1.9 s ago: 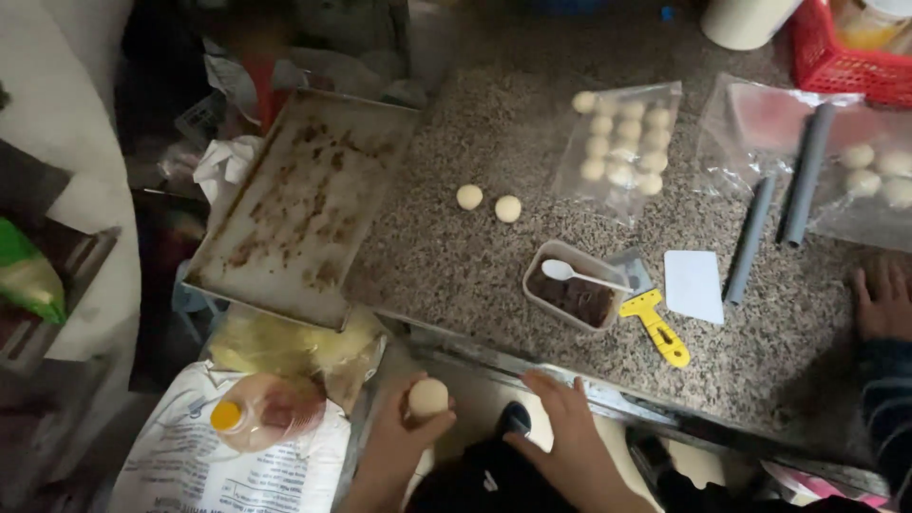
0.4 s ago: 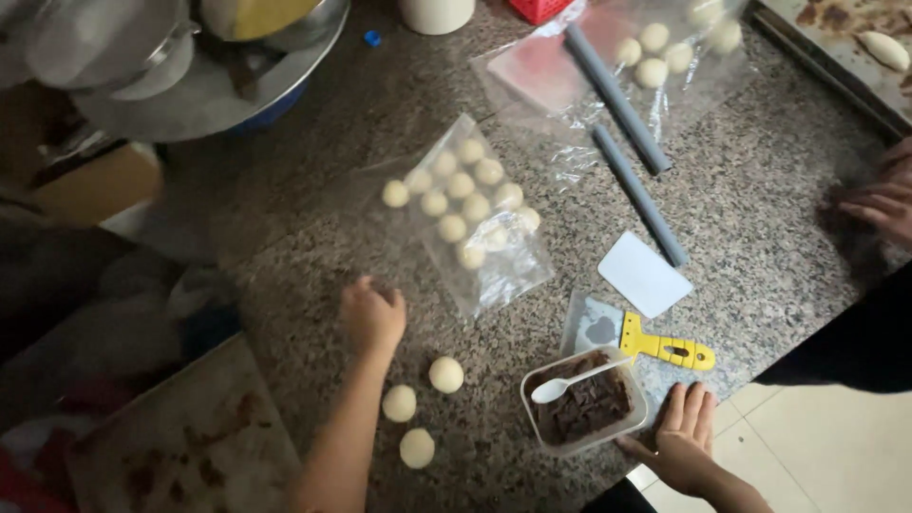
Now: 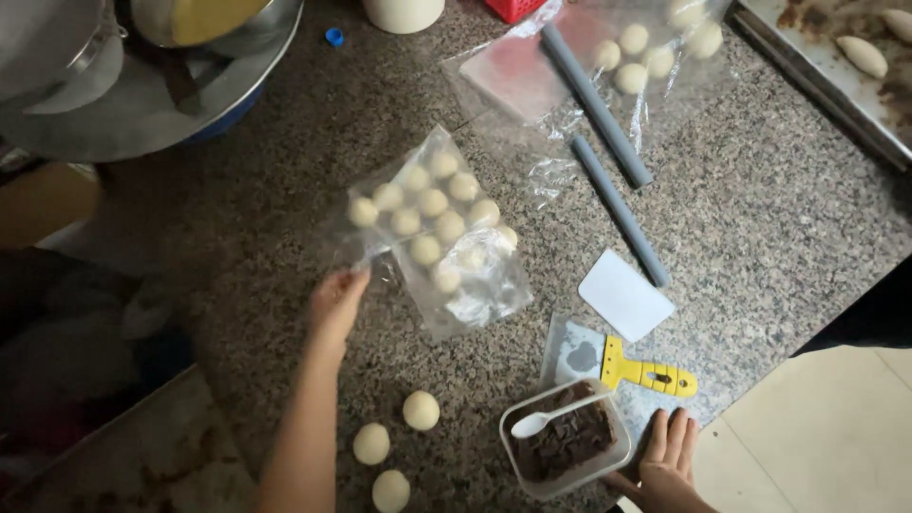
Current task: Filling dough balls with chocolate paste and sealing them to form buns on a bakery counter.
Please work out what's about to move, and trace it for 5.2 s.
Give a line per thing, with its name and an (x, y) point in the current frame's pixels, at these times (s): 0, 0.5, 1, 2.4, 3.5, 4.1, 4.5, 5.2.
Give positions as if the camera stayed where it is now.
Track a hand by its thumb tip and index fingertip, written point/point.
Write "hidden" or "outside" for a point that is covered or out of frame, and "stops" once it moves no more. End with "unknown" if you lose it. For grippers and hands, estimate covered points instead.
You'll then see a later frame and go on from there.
round dough ball: (363, 212) (356, 215) hidden hidden (487, 489) outside (497, 512) outside
clear plastic cover sheet: (445, 235) (435, 236) (439, 235) (444, 256) stops
white plastic spoon: (547, 418) (547, 418) (547, 418) (547, 418) (555, 419) (601, 438) (580, 483) (557, 478)
left hand: (363, 275)/(362, 280) (331, 194)/(335, 183) (373, 202)/(321, 171) (522, 483)/(492, 423) outside outside outside/(500, 506) outside/(491, 504)
right hand: (599, 474)/(665, 413) (603, 453)/(663, 411) (599, 468)/(664, 411) (604, 465)/(671, 414) (609, 420)/(612, 403) (652, 446)/(660, 447) outside outside

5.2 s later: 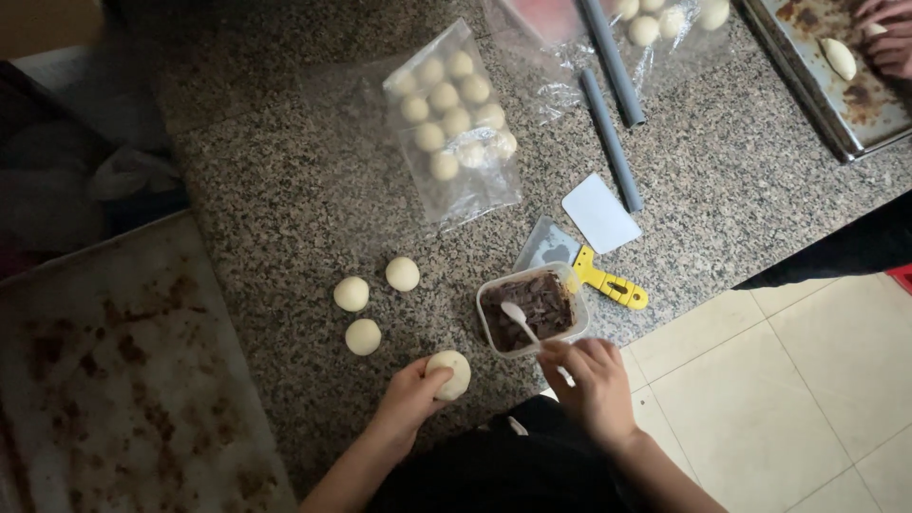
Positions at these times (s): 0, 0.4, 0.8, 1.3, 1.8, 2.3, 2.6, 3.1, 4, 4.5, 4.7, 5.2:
round dough ball: (447, 375) (451, 376) (450, 379) (442, 378) (437, 381) (450, 369) (464, 357) (472, 349) stops
white plastic spoon: (523, 323) (539, 322) (541, 310) stops
left hand: (448, 370)/(453, 361) (449, 374)/(456, 363) (449, 375)/(456, 366) (437, 376)/(450, 365) (436, 379)/(445, 368) (433, 357)/(448, 348) (446, 341)/(462, 336) (472, 358)/(482, 333) (481, 370)/(483, 336) (477, 357)/(479, 327) (467, 344)/(481, 325) (479, 364)/(486, 334)
right hand: (540, 359)/(545, 360) (574, 337)/(576, 341) (580, 301)/(607, 283) (500, 356)/(507, 322) (497, 352)/(513, 332) (508, 352)/(510, 340) (499, 356)/(502, 350) (483, 358)/(478, 349) (495, 368)/(491, 354) (504, 359)/(495, 354) (494, 364)/(490, 348) (490, 353)/(480, 333)

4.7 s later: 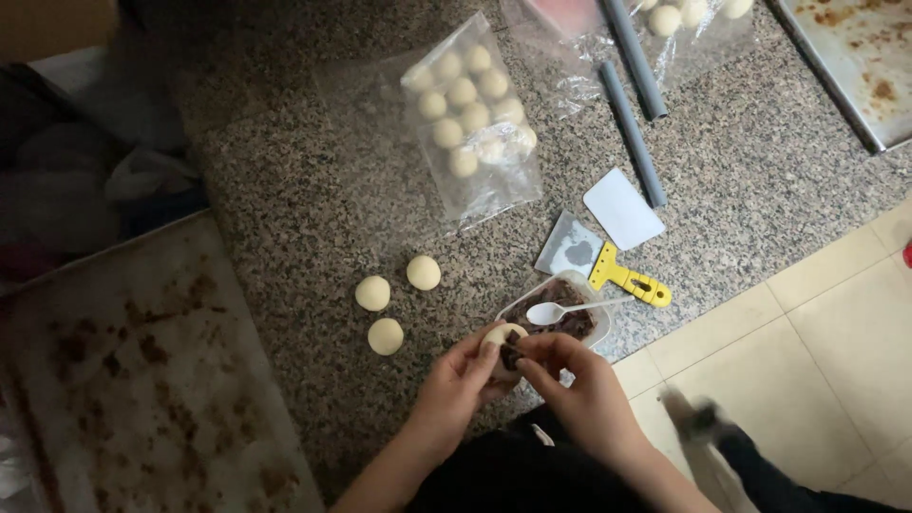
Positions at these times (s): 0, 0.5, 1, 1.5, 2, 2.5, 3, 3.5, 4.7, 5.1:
round dough ball: (504, 348) (500, 354) (501, 346) (503, 358) (462, 355) (452, 345) (461, 352) (458, 363) (494, 373) (499, 366)
left hand: (493, 345)/(505, 324) (505, 364)/(511, 333) (500, 353)/(498, 320) (514, 373)/(509, 337) (464, 360)/(462, 335) (453, 345)/(451, 329) (463, 352)/(459, 334) (461, 365)/(459, 347) (491, 372)/(496, 352) (493, 369)/(496, 353)
right hand: (521, 364)/(517, 348) (519, 354)/(507, 333) (526, 364)/(519, 339) (516, 367)/(511, 360) (613, 340)/(610, 336) (528, 373)/(536, 352) (534, 354)/(550, 338) (557, 339)/(559, 337) (521, 407)/(523, 348) (533, 385)/(531, 381)

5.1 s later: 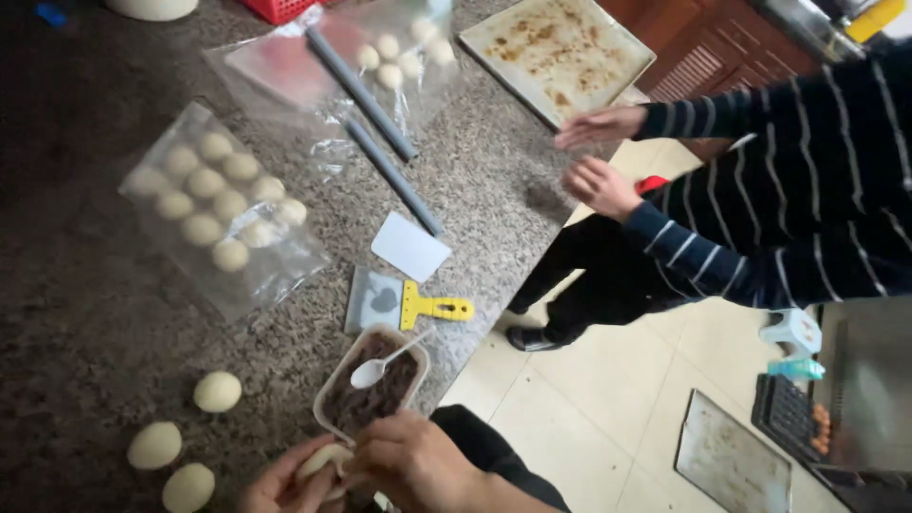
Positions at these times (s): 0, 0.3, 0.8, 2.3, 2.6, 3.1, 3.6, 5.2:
round dough ball: (328, 465) (337, 457) (323, 479) (325, 459) (320, 466) (295, 482) (294, 508) (351, 471)
left hand: (332, 464)/(334, 444) (336, 460)/(341, 432) (326, 475)/(321, 416) (307, 426)/(340, 431) (300, 433)/(318, 436) (261, 442)/(302, 413) (244, 437)/(333, 437) (362, 451)/(358, 454)
right hand: (350, 479)/(353, 470) (352, 422)/(360, 446) (345, 484)/(336, 471) (328, 447)/(348, 440) (327, 462)/(327, 450) (303, 497)/(298, 447) outside/(307, 484) (400, 451)/(401, 438)

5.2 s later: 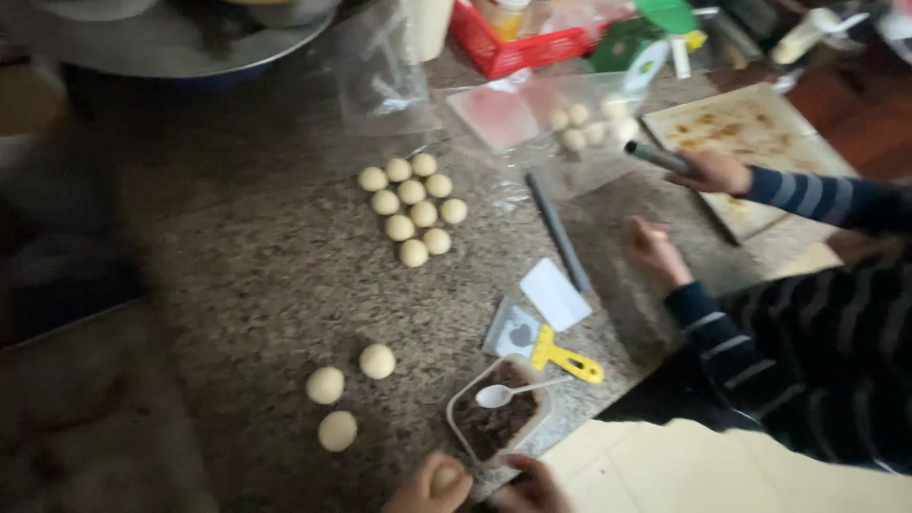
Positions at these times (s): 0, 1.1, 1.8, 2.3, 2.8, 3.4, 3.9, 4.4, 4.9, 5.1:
round dough ball: (446, 480) outside (471, 376) hidden hidden (464, 355) (449, 372) (455, 412) (459, 410) (446, 367)
white plastic spoon: (512, 390) (358, 257) (315, 249) stops
plastic tub of chocolate filling: (499, 410) (349, 270) (321, 258) stops
left hand: (461, 466)/(455, 468) outside (481, 390)/(470, 360) (336, 501)/(314, 481) (317, 489)/(282, 469) (315, 488)/(281, 469) stops
right hand: (500, 481)/(503, 470) (364, 280)/(352, 302) (510, 379)/(504, 374) (458, 416)/(439, 392) (463, 423)/(479, 424) (452, 363)/(443, 343) (441, 376)/(433, 359) (444, 408)/(440, 396) (450, 419)/(442, 386) (427, 371)/(431, 332)

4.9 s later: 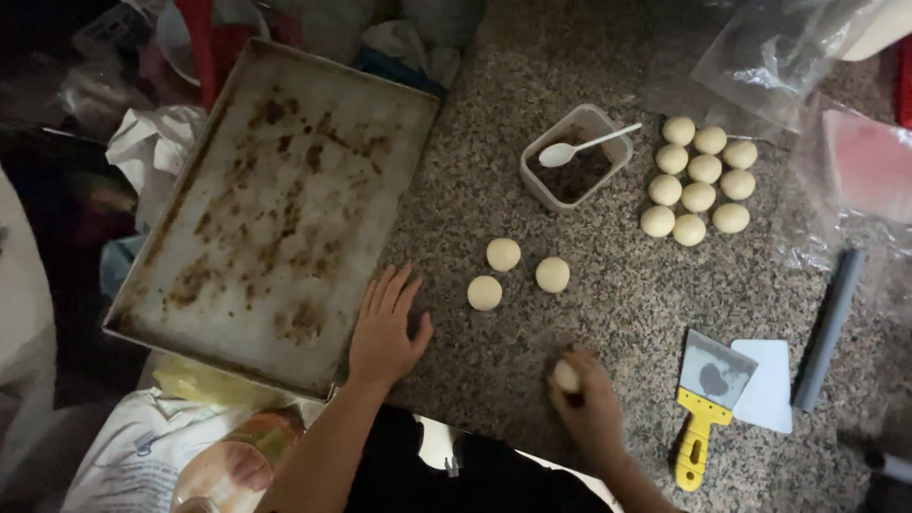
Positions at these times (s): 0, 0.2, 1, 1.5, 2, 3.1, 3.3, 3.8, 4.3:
round dough ball: (567, 376) (592, 334) (577, 370) (583, 353) (570, 345) (542, 375) (446, 354) (189, 321) (201, 307)
left hand: (426, 312)/(420, 281) (425, 311)/(419, 280) (430, 312)/(423, 277) (428, 312)/(422, 280) (431, 314)/(424, 278) (547, 386)/(540, 359) (466, 365)/(448, 330) (219, 323)/(180, 302) (228, 318)/(190, 287)
right hand: (553, 374)/(572, 345) (572, 322)/(606, 296) (554, 372)/(580, 338) (558, 349)/(584, 320) (545, 342)/(578, 308) (561, 395)/(594, 355) (554, 394)/(586, 354) (530, 382)/(576, 347) (502, 375)/(562, 346)

